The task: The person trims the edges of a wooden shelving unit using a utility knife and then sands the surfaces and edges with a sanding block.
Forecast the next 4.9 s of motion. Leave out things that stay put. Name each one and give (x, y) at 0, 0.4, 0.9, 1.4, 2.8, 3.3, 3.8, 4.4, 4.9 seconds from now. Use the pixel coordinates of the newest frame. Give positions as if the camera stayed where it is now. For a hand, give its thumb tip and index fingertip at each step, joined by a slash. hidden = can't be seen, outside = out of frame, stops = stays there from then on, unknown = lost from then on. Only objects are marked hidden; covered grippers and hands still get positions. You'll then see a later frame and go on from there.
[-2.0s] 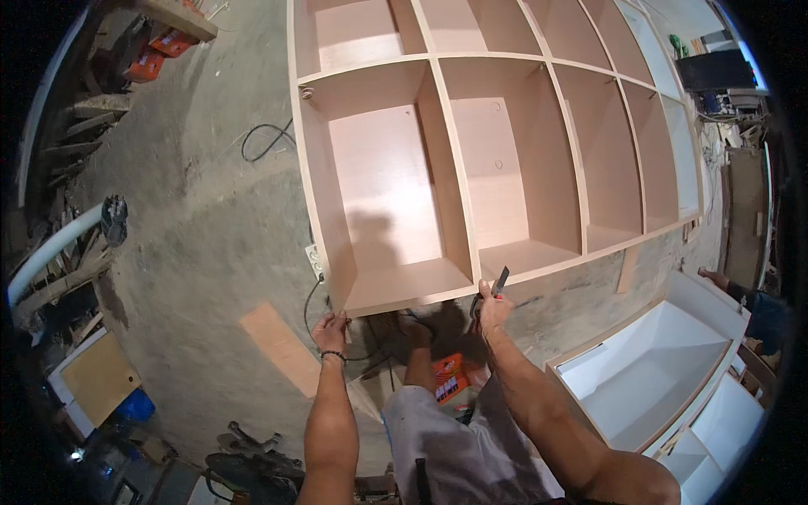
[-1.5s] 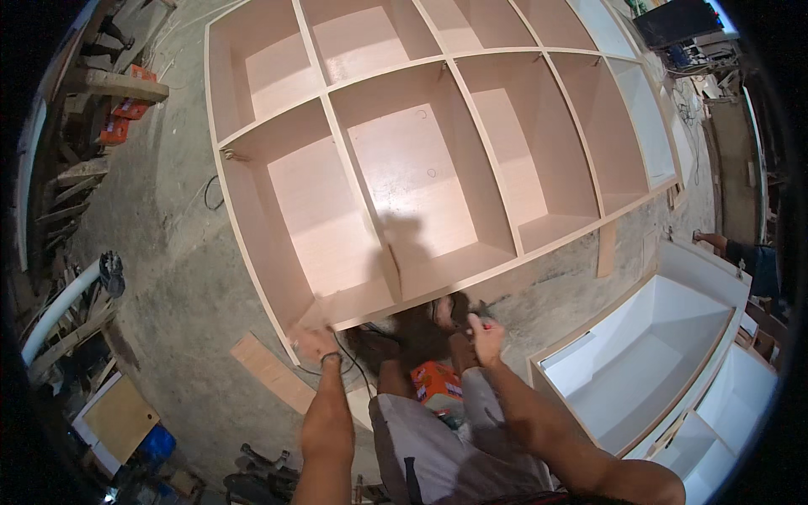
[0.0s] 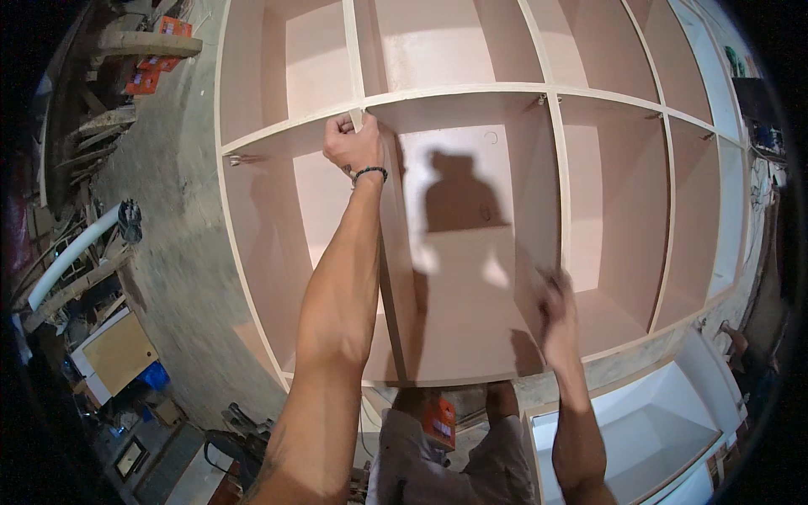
red utility knife: (550, 297) (430, 131) (421, 119) (421, 123) (420, 126) (412, 115) (383, 96) (483, 131) (444, 136)
right hand: (548, 290)/(542, 270) (404, 130)/(409, 117) (394, 126)/(404, 118) (396, 126)/(406, 119) (395, 132)/(401, 115) (397, 118)/(408, 106) (374, 105)/(377, 95) (456, 124)/(458, 124) (423, 135)/(431, 134)

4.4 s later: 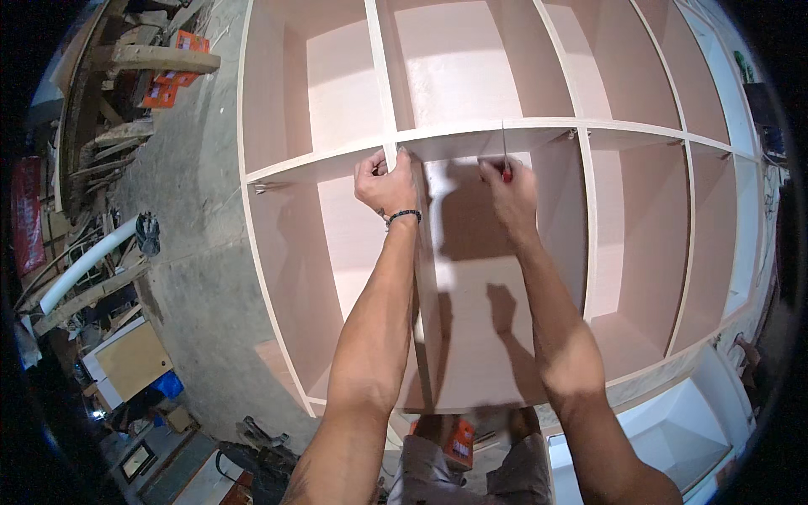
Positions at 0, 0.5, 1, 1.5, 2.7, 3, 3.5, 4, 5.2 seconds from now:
red utility knife: (508, 169) (469, 173) (427, 137) (420, 141) (428, 149) (520, 306) (619, 334) (662, 363) (619, 390)
pale wood edge banding strip: (417, 280) (419, 283) (417, 283) (412, 280) (416, 282) (414, 292) (421, 313) stops
left hand: (400, 150)/(386, 155) (399, 154)/(386, 157) (403, 149)/(392, 154) (393, 135)/(391, 154) (396, 132)/(393, 151) (388, 140)/(377, 157) (611, 319)/(620, 310) (659, 355)/(664, 346) (607, 373)/(625, 358)
right hand: (481, 163)/(482, 161) (449, 173)/(455, 171) (397, 145)/(413, 155) (400, 141)/(412, 154) (409, 145)/(425, 160) (511, 284)/(518, 273) (641, 318)/(627, 320) (668, 367)/(665, 356) (623, 407)/(631, 389)

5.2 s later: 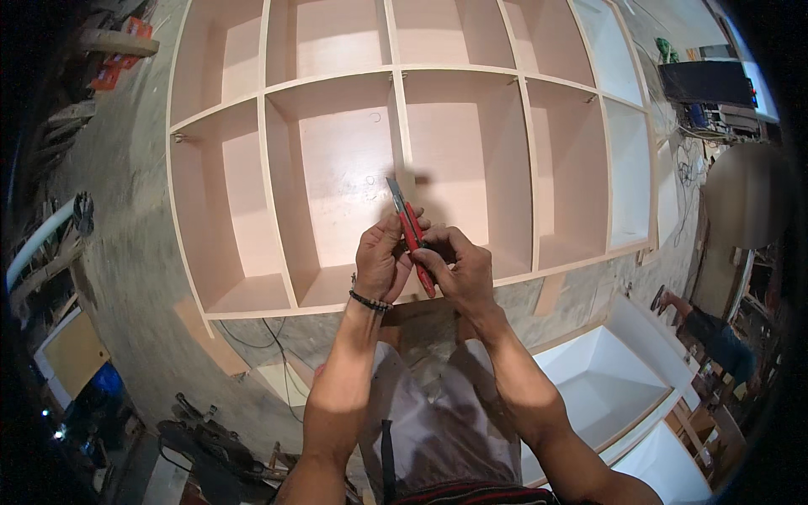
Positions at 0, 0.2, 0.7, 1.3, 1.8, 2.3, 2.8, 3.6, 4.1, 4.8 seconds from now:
red utility knife: (412, 237) (431, 241) (475, 234) (556, 225) (568, 365) (572, 412) (620, 427) (668, 400) (701, 375) (714, 372)
left hand: (390, 216)/(415, 212) (408, 220)/(431, 216) (459, 213)/(475, 210) (551, 205)/(551, 202) (595, 308)/(596, 305) (611, 405)/(608, 400) (625, 439)/(634, 427) (672, 400)/(669, 400) (704, 373)/(702, 374) (718, 372)/(718, 369)
right hand: (418, 251)/(427, 239) (437, 249)/(445, 237) (488, 246)/(489, 236) (564, 252)/(572, 228) (602, 379)/(594, 362) (571, 396)/(564, 385) (624, 414)/(619, 407) (666, 405)/(662, 404) (701, 380)/(697, 379) (710, 373)/(710, 370)

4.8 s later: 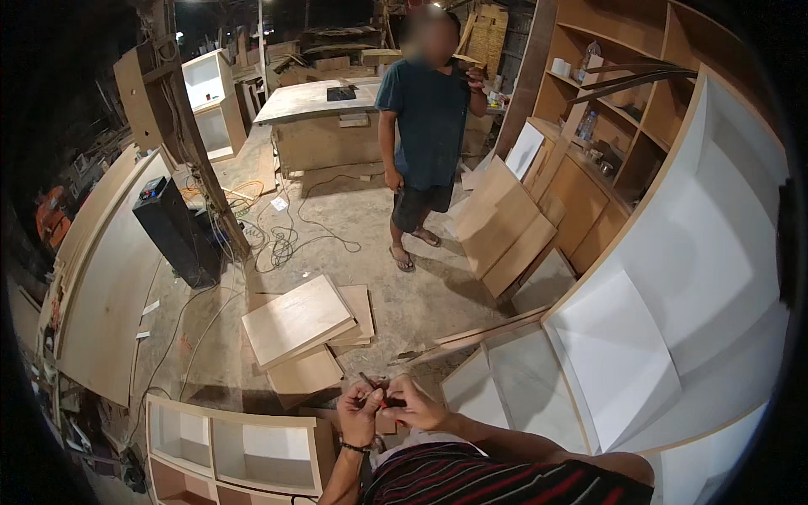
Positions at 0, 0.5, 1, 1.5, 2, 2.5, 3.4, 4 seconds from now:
red utility knife: (381, 400) (363, 434) (404, 444) outside outside outside outside outside
left hand: (378, 392)/(373, 396) outside unknown
right hand: (383, 411)/(388, 389) (373, 446)/(368, 435) (399, 451)/(405, 451) outside outside outside outside outside

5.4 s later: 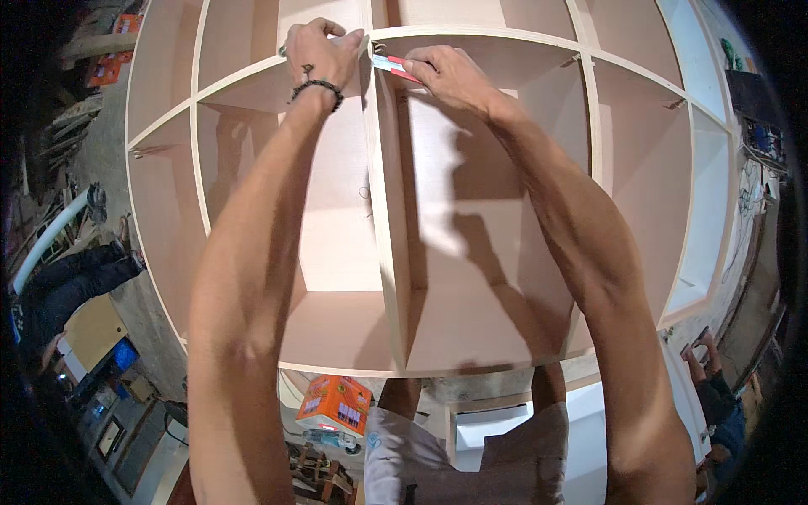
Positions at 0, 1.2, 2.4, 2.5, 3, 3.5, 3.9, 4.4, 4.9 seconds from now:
red utility knife: (404, 68) (406, 59) (390, 60) (404, 63) (398, 66) (416, 69) (415, 53) (403, 59) (423, 37)
pale wood edge banding strip: (379, 202) (397, 207) (407, 214) (408, 215) (403, 211) (415, 215) (404, 214) stops
left hand: (370, 33)/(350, 36) (347, 51)/(346, 70) (350, 60)/(349, 70) (361, 64)/(359, 73) (359, 63)/(357, 79) (359, 60)/(361, 78) (346, 57)/(353, 77) stops
right hand: (410, 62)/(412, 64) (414, 67)/(408, 47) (399, 66)/(392, 47) (407, 72)/(399, 49) (406, 77)/(401, 53) (411, 77)/(408, 53) (414, 57)/(412, 46) (415, 73)/(407, 46) (428, 52)/(430, 30)

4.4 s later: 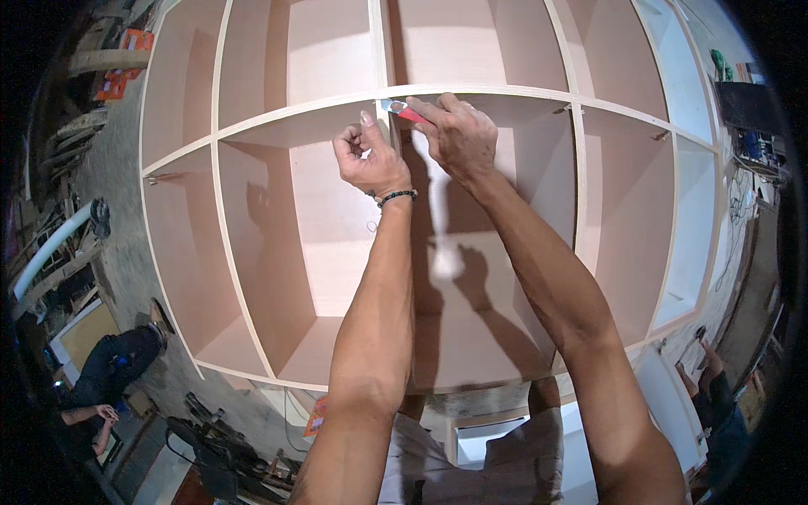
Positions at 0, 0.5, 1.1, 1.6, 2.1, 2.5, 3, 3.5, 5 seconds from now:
red utility knife: (410, 115) (429, 96) (377, 81) (383, 96) (453, 107) (398, 96) (397, 110) (440, 94) (530, 329)
pale wood edge banding strip: (409, 246) (410, 246) (408, 244) (411, 242) (407, 241) (409, 239) (410, 238) (411, 244) (387, 243)
left hand: (361, 114)/(365, 131) (364, 113)/(366, 131) (364, 112)/(368, 131) (365, 110)/(368, 131) (364, 112)/(368, 131) (367, 111)/(366, 131) (368, 111)/(369, 129) (374, 111)/(369, 127) (378, 94)/(370, 114)
right hand: (421, 127)/(415, 103) (433, 109)/(435, 88) (380, 100)/(392, 88) (396, 100)/(393, 90) (446, 109)/(452, 103) (391, 102)/(393, 92) (391, 114)/(388, 102) (418, 110)/(410, 100) (513, 327)/(510, 317)

